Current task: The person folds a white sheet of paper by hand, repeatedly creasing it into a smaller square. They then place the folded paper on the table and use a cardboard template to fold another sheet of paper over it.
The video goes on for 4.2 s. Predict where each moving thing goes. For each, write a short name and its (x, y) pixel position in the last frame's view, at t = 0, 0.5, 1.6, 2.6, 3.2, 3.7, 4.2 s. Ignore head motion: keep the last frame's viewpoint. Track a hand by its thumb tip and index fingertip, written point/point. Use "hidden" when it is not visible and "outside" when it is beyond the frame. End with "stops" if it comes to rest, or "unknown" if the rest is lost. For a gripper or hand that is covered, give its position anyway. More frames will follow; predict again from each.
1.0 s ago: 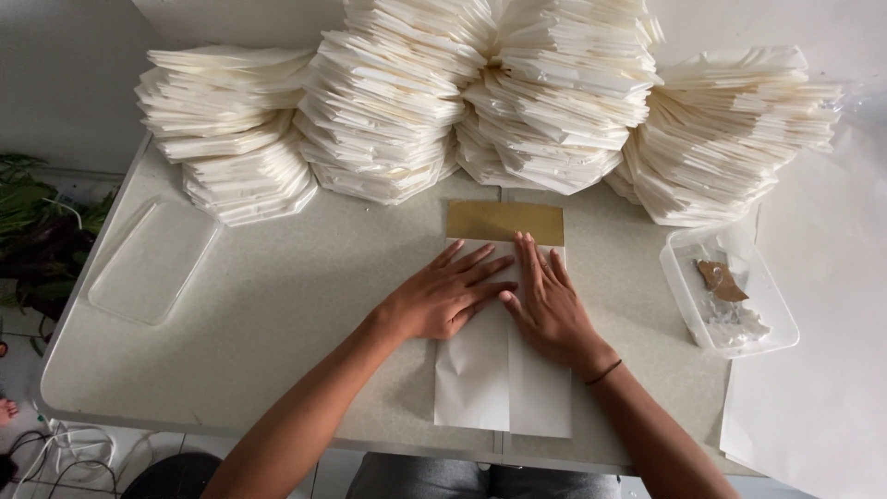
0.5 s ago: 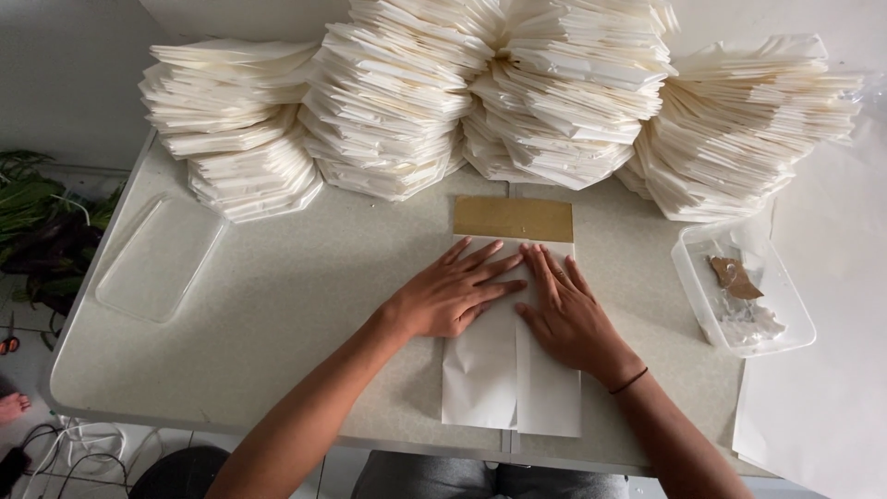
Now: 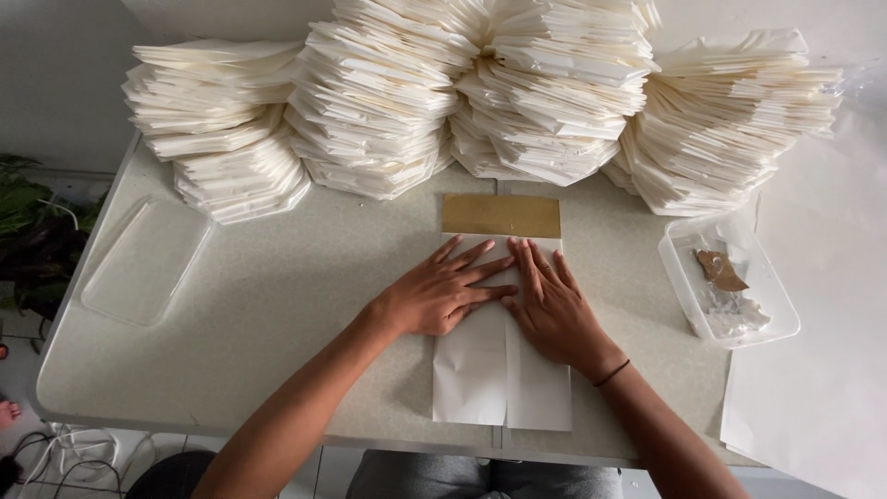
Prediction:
left hand: (475, 306)/(517, 291) (479, 309)/(513, 295) (481, 307)/(518, 293) (480, 314)/(507, 265) (484, 321)/(492, 253) (466, 458)/(519, 373) (474, 392)/(498, 341)
right hand: (497, 301)/(518, 242) (494, 283)/(510, 218) (568, 482)/(552, 373) (491, 296)/(505, 233) (489, 297)/(494, 238) (491, 294)/(488, 243) (493, 294)/(487, 242)

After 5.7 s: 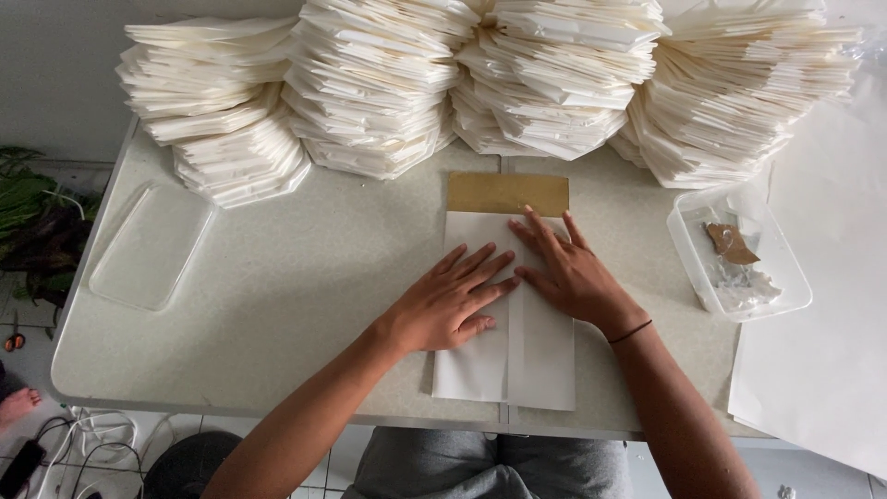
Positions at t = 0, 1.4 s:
right hand: (512, 274)/(519, 212) (542, 352)/(551, 271)

